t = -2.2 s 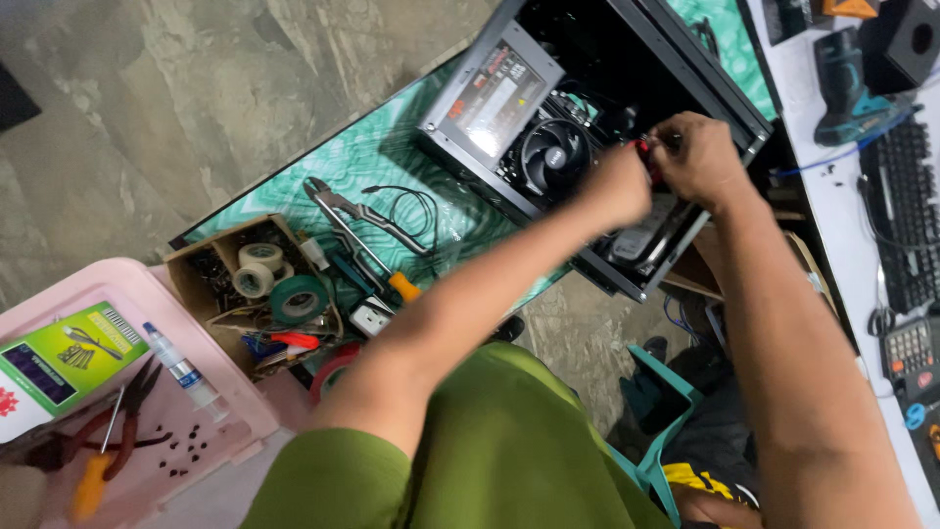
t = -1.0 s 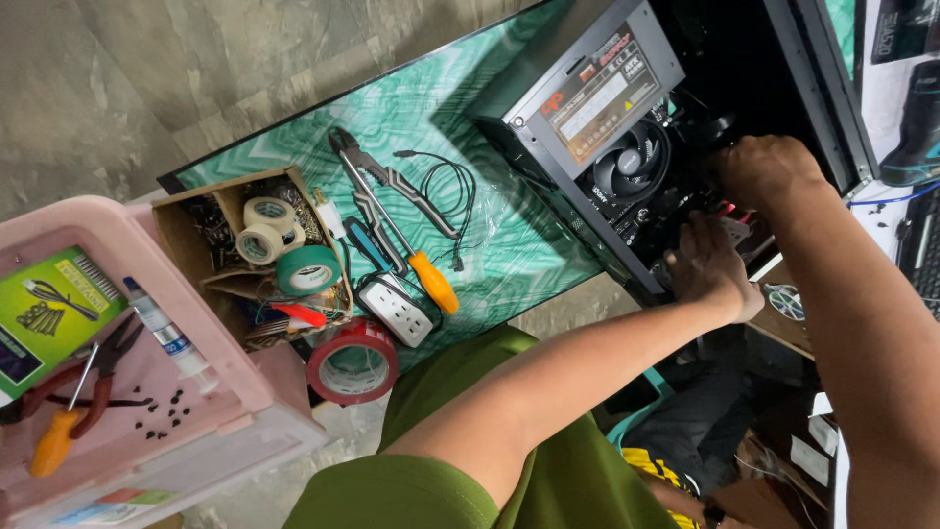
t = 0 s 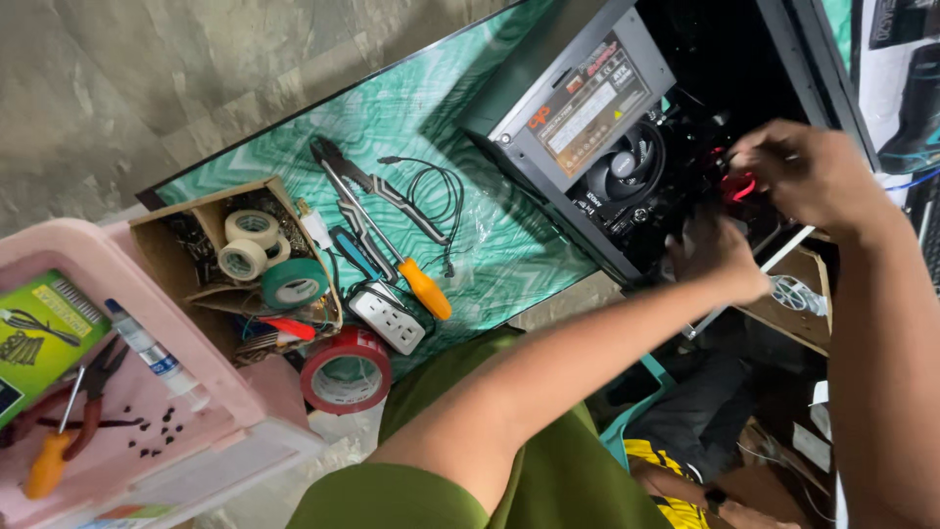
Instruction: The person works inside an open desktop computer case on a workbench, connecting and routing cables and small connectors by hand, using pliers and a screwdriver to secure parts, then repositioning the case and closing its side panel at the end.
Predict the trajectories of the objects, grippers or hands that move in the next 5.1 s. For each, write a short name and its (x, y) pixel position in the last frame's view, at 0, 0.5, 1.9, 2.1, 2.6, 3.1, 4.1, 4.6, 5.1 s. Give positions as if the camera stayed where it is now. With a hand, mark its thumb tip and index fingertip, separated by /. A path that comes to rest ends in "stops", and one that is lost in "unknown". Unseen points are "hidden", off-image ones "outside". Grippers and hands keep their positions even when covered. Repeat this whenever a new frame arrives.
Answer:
black cables with small connectors: (764, 154) (777, 128) (758, 93) (773, 96) (816, 106) (852, 108) (741, 125) (749, 123) (797, 129)
left hand: (772, 282)/(703, 195) (714, 198)/(713, 200) (655, 209)/(636, 192) (674, 206)/(645, 170) (766, 253)/(678, 184) (758, 258)/(712, 196) (780, 300)/(770, 229) (785, 298)/(771, 227) (743, 239)/(712, 206)
right hand: (748, 161)/(744, 156) (769, 107)/(768, 110) (751, 78)/(751, 78) (766, 79)/(769, 78) (803, 83)/(806, 90) (828, 97)/(833, 102) (741, 168)/(748, 163) (753, 162)/(757, 163) (759, 132)/(761, 131)

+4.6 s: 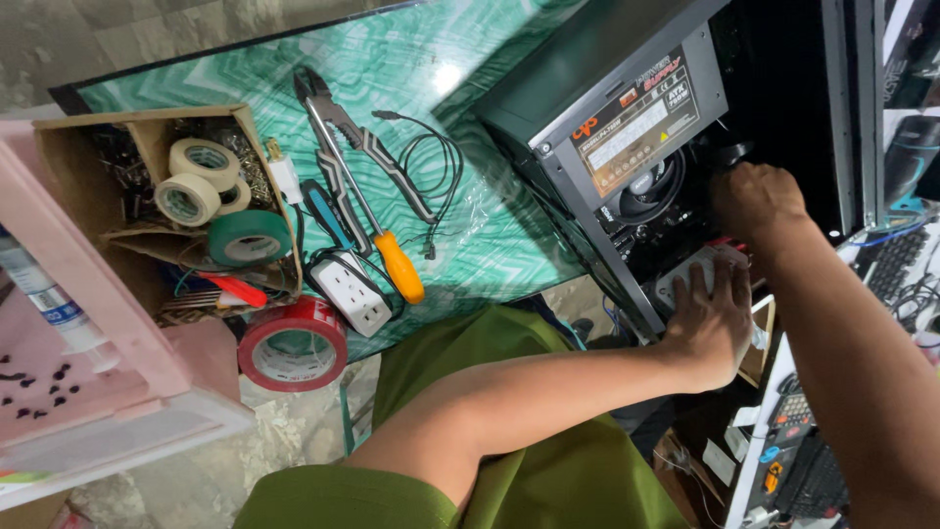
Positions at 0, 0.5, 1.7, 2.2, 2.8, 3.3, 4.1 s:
black cables with small connectors: (730, 157) (782, 173) (689, 68) (678, 67) (675, 72) (678, 71) (680, 87)
left hand: (731, 329)/(733, 261) (703, 267)/(680, 230) (580, 172)/(584, 162) (572, 155)/(568, 150) (570, 179)/(576, 174) (571, 167)/(569, 167) (587, 152)/(583, 153)
right hand: (725, 195)/(728, 197) (747, 168)/(749, 168) (695, 31)/(692, 24) (684, 40)/(685, 34) (681, 44)/(685, 36) (684, 42)/(683, 36) (672, 73)/(674, 68)

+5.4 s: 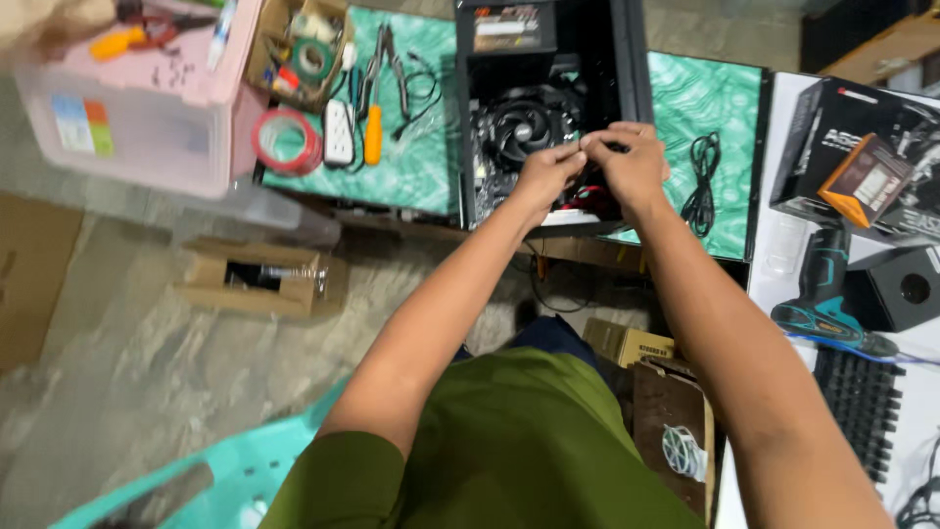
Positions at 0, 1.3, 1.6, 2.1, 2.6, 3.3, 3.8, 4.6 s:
open black computer case: (551, 110) (572, 99) (575, 105) (568, 110) stops
black cables with small connectors: (585, 150) (444, 105) (439, 135) (411, 131) (405, 136) (405, 139) (432, 135) (453, 119)
red SATA cable: (585, 195) (585, 195) (585, 195) (585, 195) (585, 195) (465, 137) stops
left hand: (592, 150)/(601, 136) (452, 96)/(451, 87) (446, 132)/(449, 125) (412, 114)/(412, 115) (403, 119)/(403, 120) (402, 126)/(403, 125) (436, 121)/(433, 117) (458, 104)/(458, 97)
right hand: (588, 144)/(593, 136) (461, 259)/(477, 214) (432, 251)/(445, 212) (468, 179)/(447, 180) (432, 193)/(418, 197) (438, 179)/(426, 184) (476, 203)/(456, 208) (488, 192)/(493, 196)

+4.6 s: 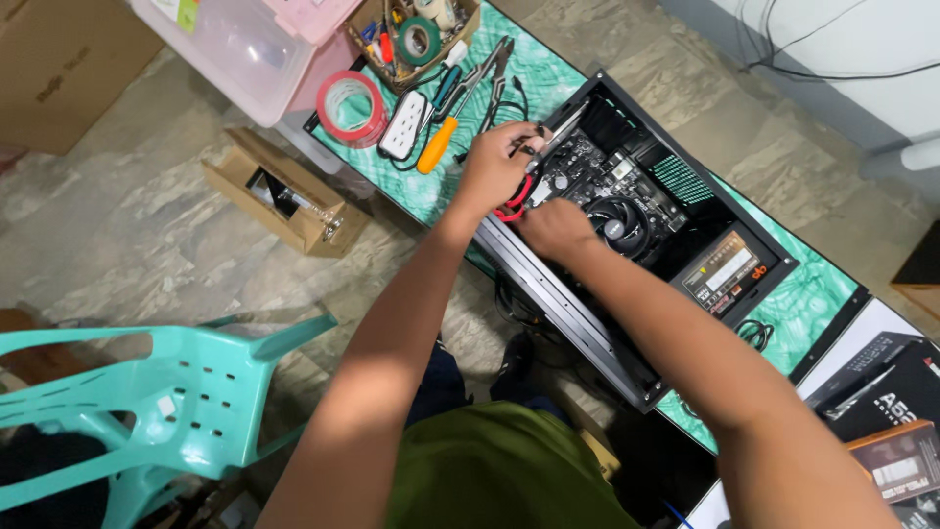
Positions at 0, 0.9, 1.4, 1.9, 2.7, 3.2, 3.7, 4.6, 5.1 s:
black cables with small connectors: (529, 150) (534, 150) (536, 154) (530, 152) (507, 146) (493, 146) stops
red SATA cable: (514, 203) (514, 203) (514, 203) (514, 203) (514, 203) (514, 203) (514, 203) (489, 194) (482, 197)
left hand: (542, 140)/(546, 132) (543, 140)/(549, 129) (542, 145)/(544, 132) (540, 149)/(541, 134) (520, 131)/(524, 122) (506, 129)/(510, 123) stops
right hand: (527, 228)/(530, 233) (514, 208)/(514, 208) (511, 208)/(510, 202) (516, 218)/(516, 214) (514, 215)/(499, 206) (497, 197)/(493, 186) (516, 191)/(515, 187) (457, 214)/(451, 203) (511, 220)/(502, 218)

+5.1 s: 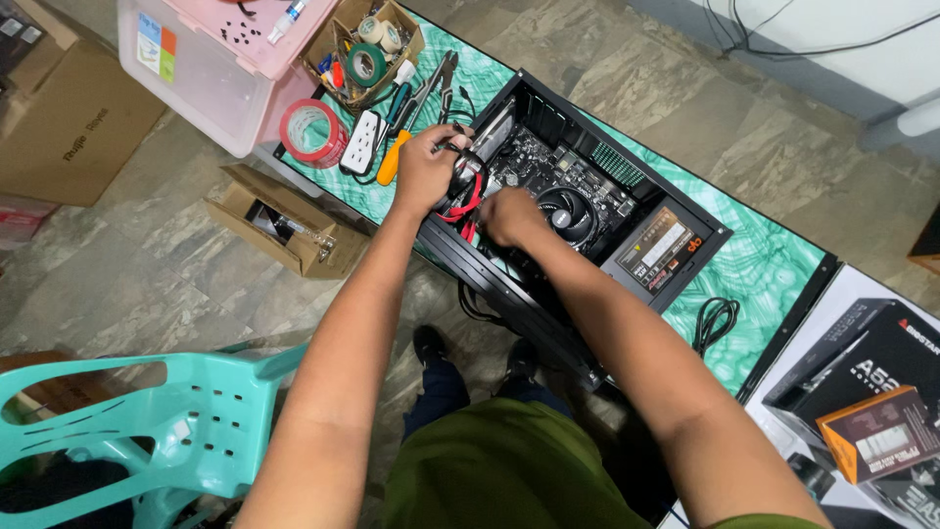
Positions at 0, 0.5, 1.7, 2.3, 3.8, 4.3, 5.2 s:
black cables with small connectors: (464, 154) (461, 156) (455, 181) (457, 178) (448, 170) (458, 160) (465, 168)
left hand: (469, 133)/(472, 131) (462, 143)/(464, 136) (438, 195)/(457, 187) (432, 184)/(453, 174) (452, 178)/(447, 174) (452, 169)/(452, 152) (459, 173)/(459, 162)
right hand: (496, 226)/(488, 225) (480, 184)/(487, 181) (464, 191)/(451, 180) (469, 208)/(463, 204) (455, 175)/(450, 161) (467, 157)/(460, 156) (471, 175)/(465, 176)

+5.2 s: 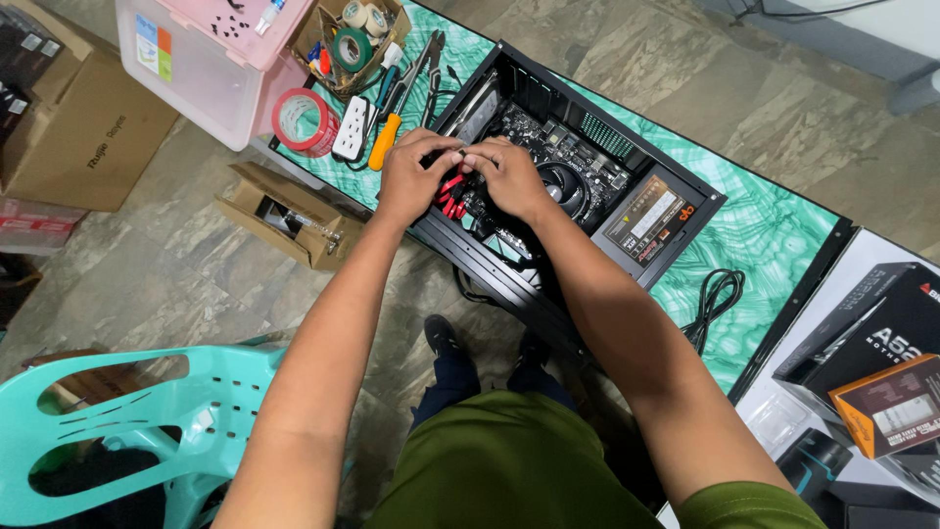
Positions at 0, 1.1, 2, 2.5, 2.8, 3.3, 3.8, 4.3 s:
right hand: (470, 159)/(464, 160) (471, 153)/(475, 153) (475, 152)/(470, 149) (468, 153)/(467, 144) stops

